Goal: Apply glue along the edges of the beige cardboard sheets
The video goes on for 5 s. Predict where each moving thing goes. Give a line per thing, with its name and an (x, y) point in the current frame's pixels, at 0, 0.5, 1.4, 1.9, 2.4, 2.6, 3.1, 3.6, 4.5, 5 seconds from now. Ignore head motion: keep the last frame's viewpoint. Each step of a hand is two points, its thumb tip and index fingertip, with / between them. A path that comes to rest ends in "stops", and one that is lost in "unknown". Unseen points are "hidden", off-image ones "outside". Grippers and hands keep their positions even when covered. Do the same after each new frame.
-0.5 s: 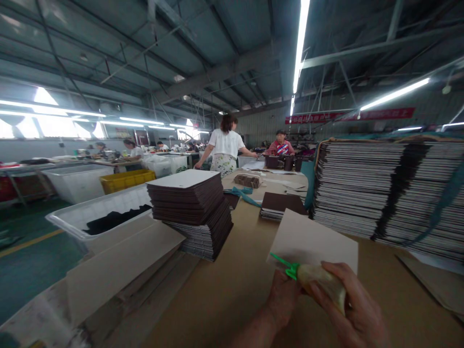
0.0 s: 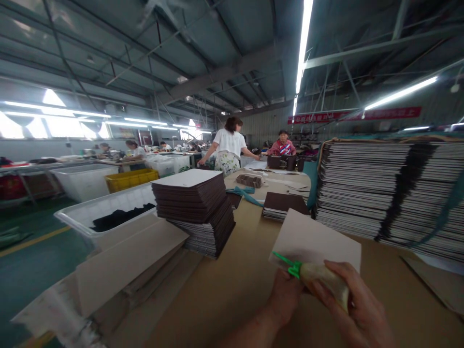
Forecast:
glue bottle with green nozzle: (321, 280) (321, 285) (321, 286) (325, 281) (323, 283) (322, 284) (328, 281) (328, 279) (330, 280) (338, 273)
left hand: (318, 279)/(317, 272) (313, 276)/(309, 265) (315, 277)/(312, 268) (318, 278)/(314, 269) (314, 275)/(316, 271) (313, 276)/(315, 272) (317, 277)/(320, 274) (315, 274)/(318, 275) (315, 275)/(320, 274) (313, 272)/(318, 269)

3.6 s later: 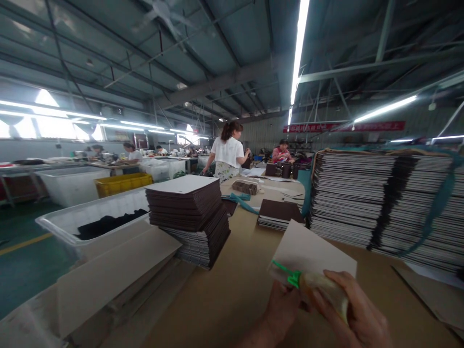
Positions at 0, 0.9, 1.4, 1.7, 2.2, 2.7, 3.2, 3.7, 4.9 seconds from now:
beige cardboard sheet: (312, 259) (314, 261) (313, 264) (312, 264) (311, 262) (309, 263) (310, 265) (310, 270) (312, 271)
glue bottle with green nozzle: (322, 291) (324, 292) (331, 284) (329, 279) (328, 279) (325, 272) (331, 269) (351, 253) (350, 255)
left hand: (310, 286)/(313, 286) (309, 287)/(314, 285) (308, 284)/(312, 280) (307, 283)/(310, 278) (306, 282)/(308, 273) (306, 281)/(307, 273) (306, 281)/(307, 274) (306, 283)/(305, 274) (307, 284)/(311, 283)
right hand: (322, 296)/(325, 280) (325, 294)/(329, 280) (327, 288)/(334, 274) (324, 284)/(331, 270) (325, 279)/(330, 266) (322, 276)/(327, 262) (325, 273)/(330, 260) (348, 251)/(358, 242) (342, 256)/(351, 245)

